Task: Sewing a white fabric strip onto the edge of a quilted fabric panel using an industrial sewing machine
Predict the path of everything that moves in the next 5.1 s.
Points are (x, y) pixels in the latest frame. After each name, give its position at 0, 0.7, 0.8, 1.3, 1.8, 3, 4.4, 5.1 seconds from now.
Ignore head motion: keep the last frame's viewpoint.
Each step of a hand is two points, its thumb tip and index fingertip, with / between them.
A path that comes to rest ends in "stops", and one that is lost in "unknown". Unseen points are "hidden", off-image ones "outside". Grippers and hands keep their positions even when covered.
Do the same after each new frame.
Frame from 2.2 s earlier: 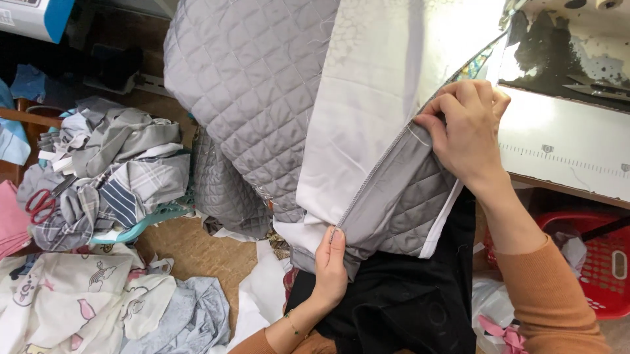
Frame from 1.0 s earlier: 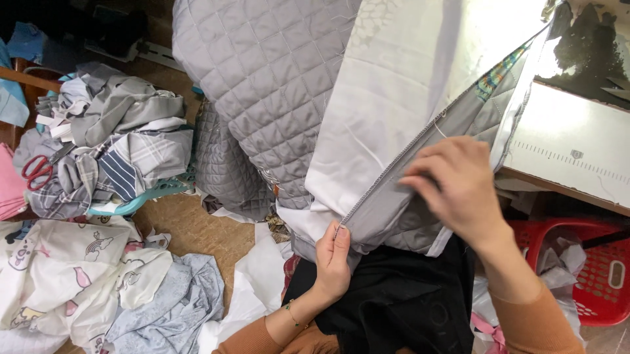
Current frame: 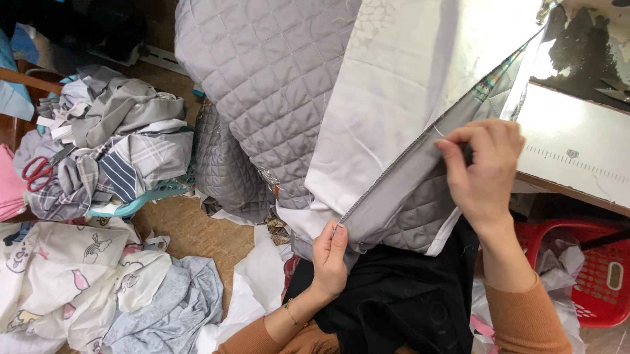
gray quilted fabric panel: (276, 103) (276, 103) (276, 103) (276, 103) (276, 103) (276, 103) (351, 50) (336, 47)
wide white fabric strip with gray underside: (386, 113) (388, 119) (387, 122) (395, 122) (389, 126) (384, 104) (405, 67) (444, 108)
narrow white elastic band: (515, 103) (515, 103) (515, 103) (515, 103) (515, 103) (515, 103) outside (560, 320)
left hand: (341, 228)/(338, 249) (344, 233)/(345, 250) (347, 238)/(344, 251) (341, 239)/(351, 236) (315, 231)/(324, 245) (440, 220)/(421, 211) (323, 124)/(302, 106) (471, 276)/(459, 274)
right hand: (436, 140)/(450, 139) (364, 229)/(363, 229) (354, 228)/(350, 228) (437, 174)/(442, 172) (439, 169)/(441, 176) (522, 277)/(521, 283) (459, 271)/(456, 263) (471, 274)/(457, 262)

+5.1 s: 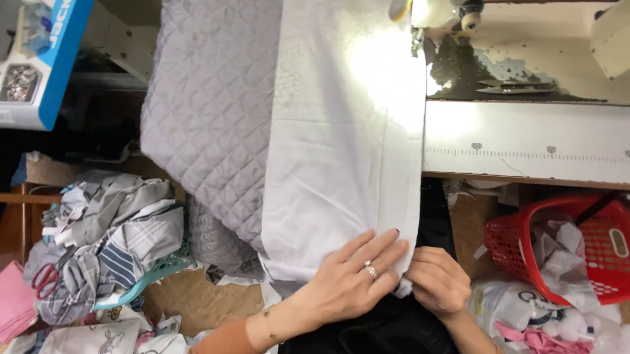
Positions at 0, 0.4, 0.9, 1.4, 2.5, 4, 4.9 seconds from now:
gray quilted fabric panel: (241, 123) (251, 123) (236, 85) (247, 27) (246, 47) (269, 115) (300, 167)
wide white fabric strip with gray underside: (345, 143) (348, 140) (353, 127) (353, 104) (368, 64) (324, 70) (324, 70)
narrow white elastic band: (405, 287) (406, 262) (406, 277) hidden (421, 106) (424, 124) (401, 183)
left hand: (391, 274)/(389, 275) (404, 272)/(391, 261) (412, 41)/outside outside outside (184, 49)/(152, 49) (396, 234)/(404, 241)
right hand: (415, 275)/(404, 266) (401, 274)/(404, 264) (378, 243)/(369, 238) (415, 215)/(405, 209) (433, 74)/(407, 71) (406, 275)/(398, 280) (410, 231)/(403, 222)

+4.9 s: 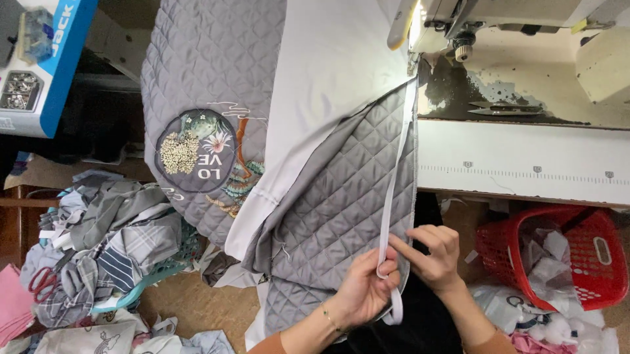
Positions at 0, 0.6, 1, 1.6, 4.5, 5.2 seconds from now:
gray quilted fabric panel: (295, 187) (300, 201) (301, 209) (244, 153) (246, 37) (246, 70)
wide white fabric strip with gray underside: (325, 88) (325, 88) (322, 91) (340, 149) (345, 91) (333, 91)
narrow white elastic band: (391, 202) (406, 208) (400, 193) (402, 292) (422, 126) (421, 129)
left hand: (385, 251)/(393, 258) (392, 298)/(390, 305) (257, 206)/(256, 193) (390, 270)/(391, 267) outside outside
right hand: (398, 249)/(392, 239) (404, 283)/(395, 269) (389, 272)/(392, 270) (409, 283)/(402, 273) (397, 134)/(411, 120) (413, 183)/(396, 174)

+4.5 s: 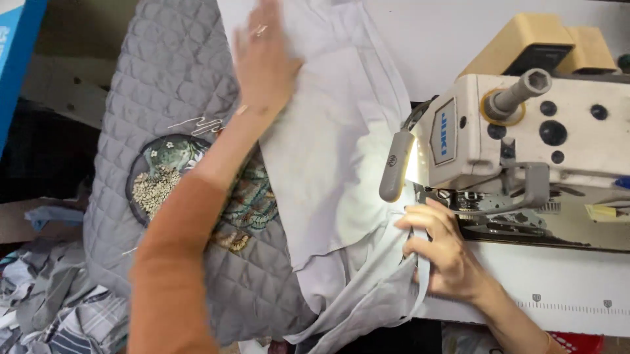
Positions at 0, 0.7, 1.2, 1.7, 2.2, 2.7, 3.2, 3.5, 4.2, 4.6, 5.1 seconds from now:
gray quilted fabric panel: (212, 138) (211, 186) (210, 222) (214, 221) (221, 211) (227, 195) stops
wide white fabric strip with gray underside: (330, 157) (316, 156) (316, 156) (316, 156) (316, 156) (323, 159) (325, 164) (328, 163) (331, 168) (331, 168) (339, 170)
narrow white elastic band: (423, 275) (422, 274) (397, 310) (389, 316) (388, 327) (381, 342) stops
left hand: (295, 60)/(270, 11) (122, 4)/outside (392, 349)/(406, 350) outside outside (279, 293)/(262, 281) (257, 288)/(235, 307) (260, 293)/(244, 315) (258, 289)/(243, 312) (257, 292)/(242, 314) (235, 308)/(224, 313)
right hand: (393, 280)/(409, 257) outside/(393, 331) outside outside outside (386, 353)/outside (364, 248)/(377, 231) (354, 218)/(365, 222) (376, 203)/(384, 205) (353, 235)/(361, 235) (336, 243)/(343, 244)

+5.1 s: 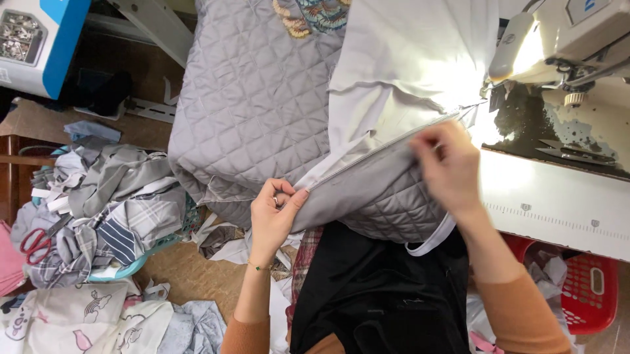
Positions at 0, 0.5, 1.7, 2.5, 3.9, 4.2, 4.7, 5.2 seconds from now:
gray quilted fabric panel: (281, 113) (281, 113) (281, 113) (281, 113) (281, 113) (281, 113) (270, 105) (265, 113)
wide white fabric strip with gray underside: (394, 103) (397, 103) (399, 110) (392, 112) (376, 135) (376, 115) stops
narrow white elastic band: (443, 229) (443, 229) (443, 229) (443, 229) (443, 229) (443, 229) (461, 240) (457, 234)
left hand: (302, 190)/(291, 194) (294, 212)/(291, 218) (292, 249)/(293, 226) (276, 277)/(281, 255) (227, 325)/(234, 312) (342, 270)/(340, 251) (426, 309)/(434, 311) (419, 343)/(422, 349)
right hand: (414, 136)/(421, 138) (369, 162)/(383, 158) (297, 222)/(298, 219) (319, 247)/(323, 254) (439, 305)/(434, 309) (510, 324)/(507, 316) (447, 246)/(434, 240) (423, 298)/(421, 296)

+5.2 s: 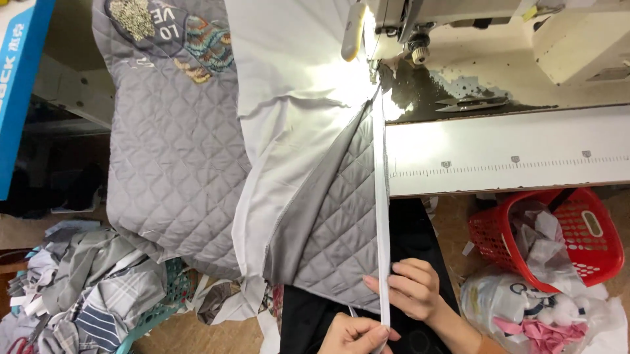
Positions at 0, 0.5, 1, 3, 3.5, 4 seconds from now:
gray quilted fabric panel: (207, 157) (208, 168) (204, 172) (195, 130) (190, 100) (196, 109)
wide white fabric strip with gray underside: (300, 123) (303, 133) (322, 155) (330, 101) (323, 93) (311, 89)
narrow white elastic band: (382, 206) (385, 197) (388, 312) (369, 152) (377, 142) (390, 142)
left hand: (389, 331)/(397, 338) (313, 249)/(284, 264) (384, 263)/(385, 268) unknown
right hand: (375, 282)/(371, 280) (388, 289)/(385, 285) (394, 300)/(381, 292) (386, 121)/(371, 115) (372, 116)/(373, 103) (388, 96)/(390, 88)

